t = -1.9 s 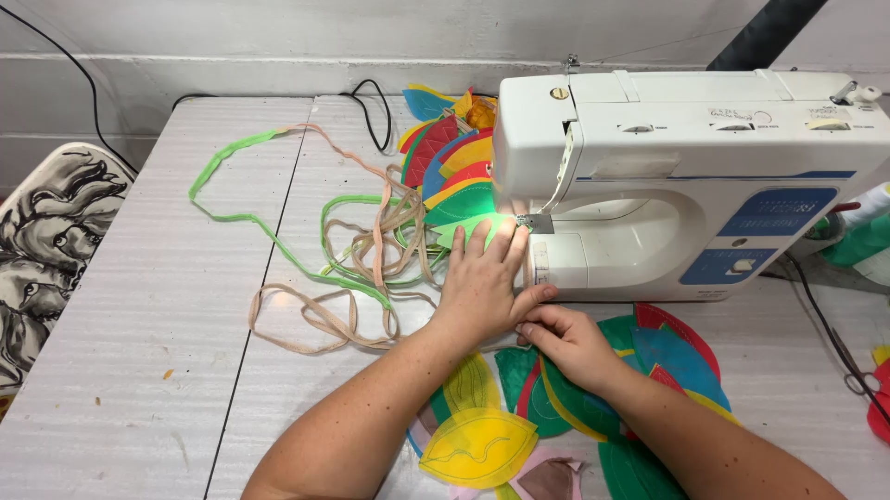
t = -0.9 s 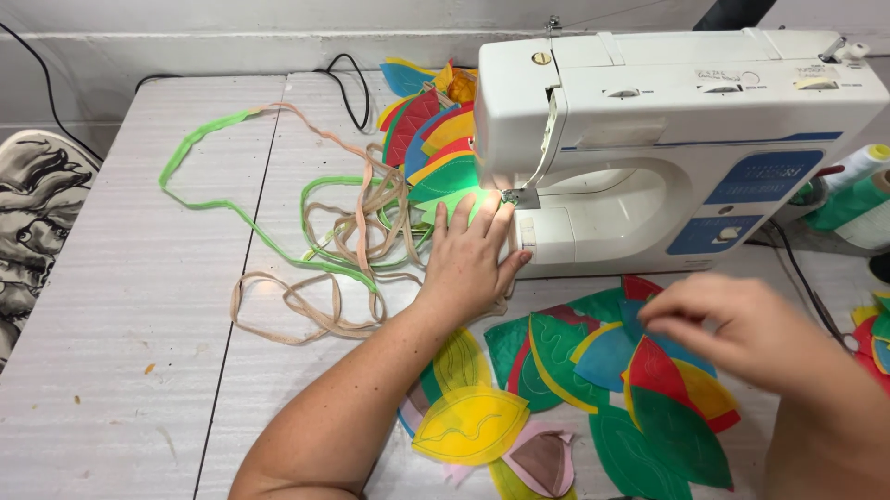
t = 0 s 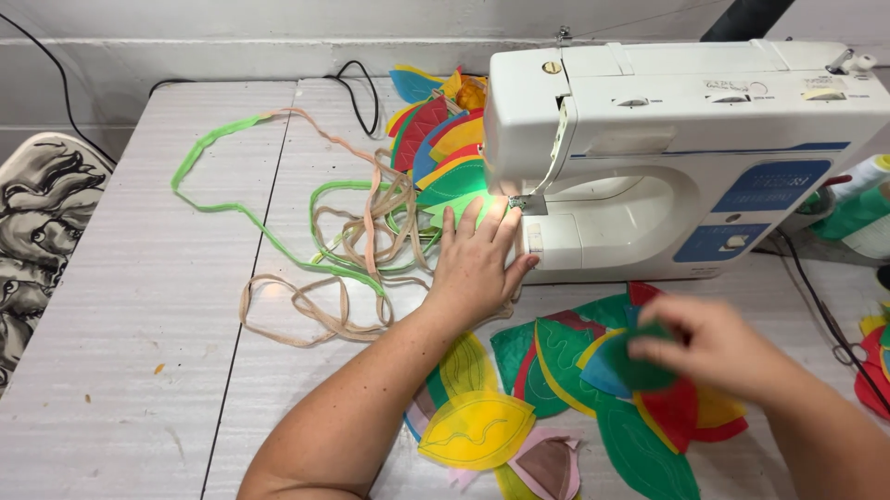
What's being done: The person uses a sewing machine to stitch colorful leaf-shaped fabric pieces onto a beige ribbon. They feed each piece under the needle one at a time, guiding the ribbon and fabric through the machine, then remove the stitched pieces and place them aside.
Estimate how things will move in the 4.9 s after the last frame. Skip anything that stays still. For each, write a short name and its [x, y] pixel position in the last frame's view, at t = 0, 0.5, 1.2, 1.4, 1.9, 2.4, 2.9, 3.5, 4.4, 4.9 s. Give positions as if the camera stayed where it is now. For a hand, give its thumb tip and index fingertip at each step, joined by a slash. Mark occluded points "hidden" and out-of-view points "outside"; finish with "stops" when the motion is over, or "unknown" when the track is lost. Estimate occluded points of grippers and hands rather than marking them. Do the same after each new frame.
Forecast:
light green fabric leaf: [464, 211] [469, 208] [471, 207] [470, 208] [466, 208] [463, 207] [469, 184] stops
red and green fabric leaf: [644, 357] [498, 347] [498, 347] [498, 347] [490, 360] [522, 369] [547, 317] [493, 223] [476, 221] [472, 219]
left hand: [536, 256]/[517, 210] [539, 257]/[516, 208] [535, 257]/[516, 212] [535, 257]/[515, 216] [536, 256]/[512, 213] [536, 255]/[512, 213] [542, 297]/[545, 250] [468, 226]/[449, 210] [505, 250]/[510, 237] [500, 247]/[509, 230]
right hand: [635, 351]/[636, 345] [593, 311]/[605, 267] [609, 384]/[630, 348] [552, 349]/[529, 339] [508, 356]/[483, 324] [532, 350]/[519, 356] [558, 281]/[552, 277] [520, 303]/[503, 270] [515, 321]/[504, 320] [511, 327]/[503, 322]

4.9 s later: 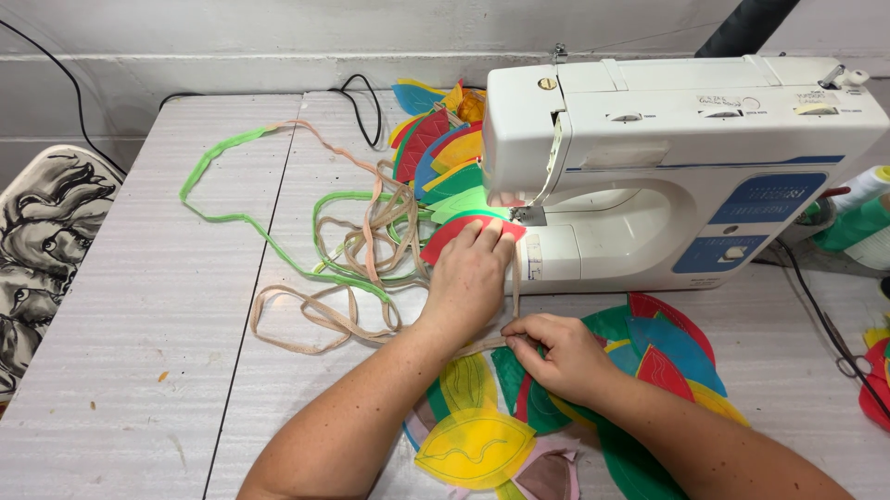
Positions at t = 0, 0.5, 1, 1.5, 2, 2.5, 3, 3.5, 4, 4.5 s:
red and green fabric leaf: [471, 231] [471, 228] [472, 225] [469, 225] [469, 224] [469, 223] [469, 222] [468, 212] stops
yellow fabric leaf: [474, 449] [474, 449] [474, 449] [474, 449] [474, 449] [474, 449] [483, 416] [527, 274] [455, 258] [496, 250]
left hand: [499, 258]/[509, 241] [512, 258]/[511, 232] [521, 260]/[512, 227] [523, 260]/[515, 227] [521, 257]/[515, 224] [519, 255]/[515, 222] [519, 256]/[515, 221] [500, 226]/[496, 236] [435, 218]/[453, 221] [490, 246]/[481, 237]
right hand: [510, 338]/[503, 333] [511, 336]/[502, 329] [510, 336]/[501, 329] [509, 337]/[499, 327] [509, 335]/[501, 325] [484, 416]/[483, 382] [500, 398]/[497, 399] [529, 286]/[526, 283] [511, 324]/[501, 309] [514, 316]/[513, 314]

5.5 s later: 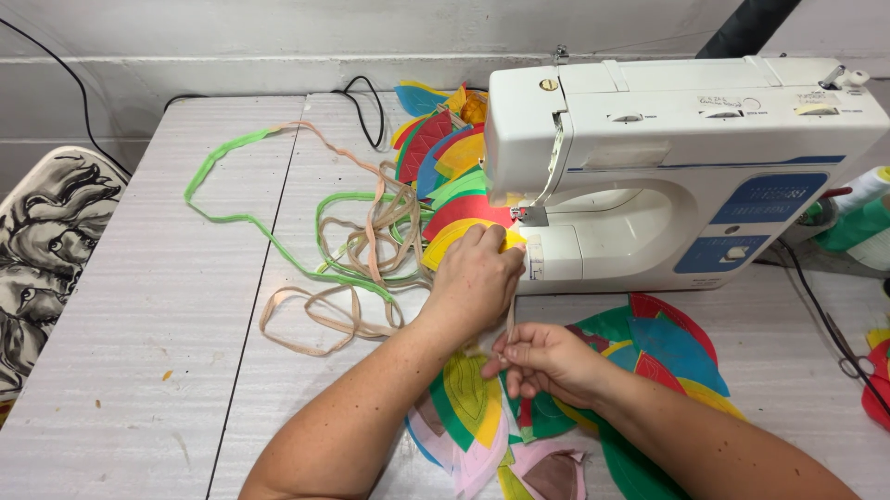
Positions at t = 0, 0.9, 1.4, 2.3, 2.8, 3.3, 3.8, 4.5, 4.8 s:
left hand: [519, 265]/[517, 260] [521, 256]/[506, 253] [516, 261]/[514, 257] [521, 260]/[511, 249] [519, 263]/[517, 247] [518, 263]/[517, 243] [519, 262]/[519, 239] stops
right hand: [503, 352]/[492, 349] [499, 479]/[483, 454] [502, 349]/[495, 352] [503, 396]/[496, 387] [507, 399]/[495, 396] [506, 395]/[494, 392] [506, 393]/[495, 389] stops

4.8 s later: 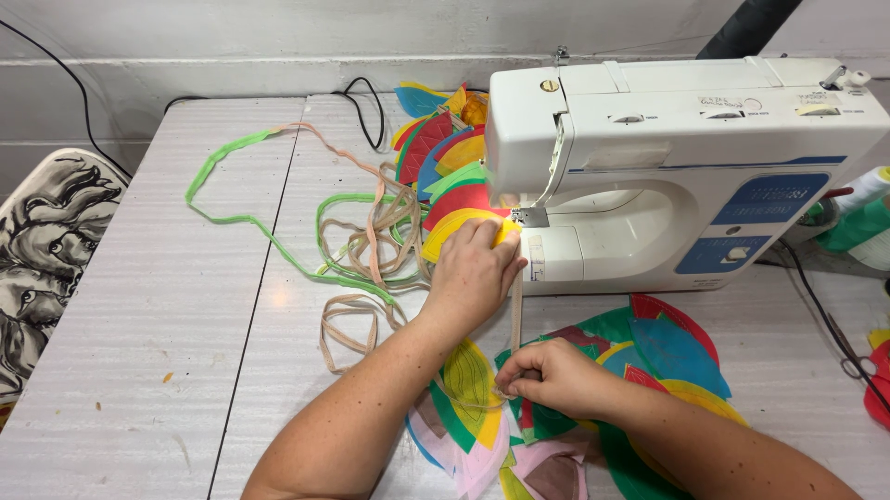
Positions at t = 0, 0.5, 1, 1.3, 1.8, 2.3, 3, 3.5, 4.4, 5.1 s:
left hand: [526, 262]/[514, 237] [524, 259]/[516, 232] [526, 261]/[516, 234] [525, 260]/[516, 229] [525, 260]/[517, 228] [526, 258]/[517, 228] [527, 258]/[516, 230] [530, 259]/[515, 226] [536, 274]/[526, 270] [505, 351]/[497, 358]
right hand: [509, 389]/[496, 385] [507, 386]/[494, 382] [507, 382]/[493, 379] [506, 381]/[492, 376] [506, 380]/[493, 375] [506, 378]/[493, 373] [507, 376]/[495, 372] [510, 376]/[496, 371] [512, 363]/[502, 354] [541, 327]/[530, 308]

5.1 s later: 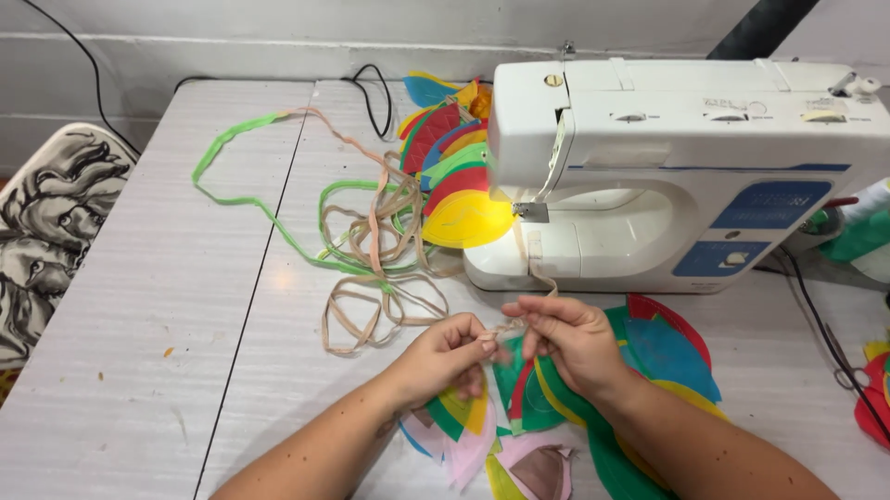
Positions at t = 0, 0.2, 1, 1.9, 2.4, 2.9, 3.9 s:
left hand: [494, 343]/[486, 350] [491, 333]/[497, 365] [474, 366]/[477, 357] [499, 337]/[457, 360] [495, 336]/[454, 358] [475, 309]/[475, 311] [500, 374]/[489, 390]
right hand: [531, 321]/[521, 301] [543, 296]/[530, 280] [532, 308]/[518, 286] [520, 312]/[507, 310] [524, 307]/[506, 307] [497, 348]/[487, 347] [509, 353]/[497, 337]

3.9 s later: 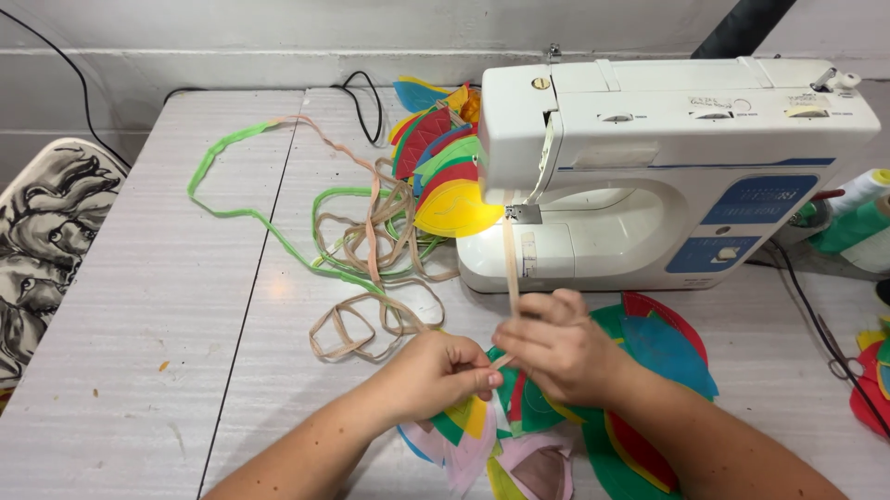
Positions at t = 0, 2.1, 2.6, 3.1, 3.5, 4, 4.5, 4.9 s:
green fabric leaf with yellow edge: [559, 385] [559, 385] [559, 385] [559, 385] [559, 385] [566, 377] [518, 275] [474, 263]
left hand: [501, 377]/[490, 393] [22, 235]/[46, 225] [485, 321]/[500, 324] [514, 333]/[512, 332] [512, 341]/[509, 338] stops
right hand: [510, 355]/[498, 340] [496, 343]/[523, 347] [473, 382]/[479, 372] [560, 358]/[553, 349] [677, 312]/[664, 292] [561, 369]/[561, 338] [560, 290]/[555, 281] [516, 264]/[518, 230]

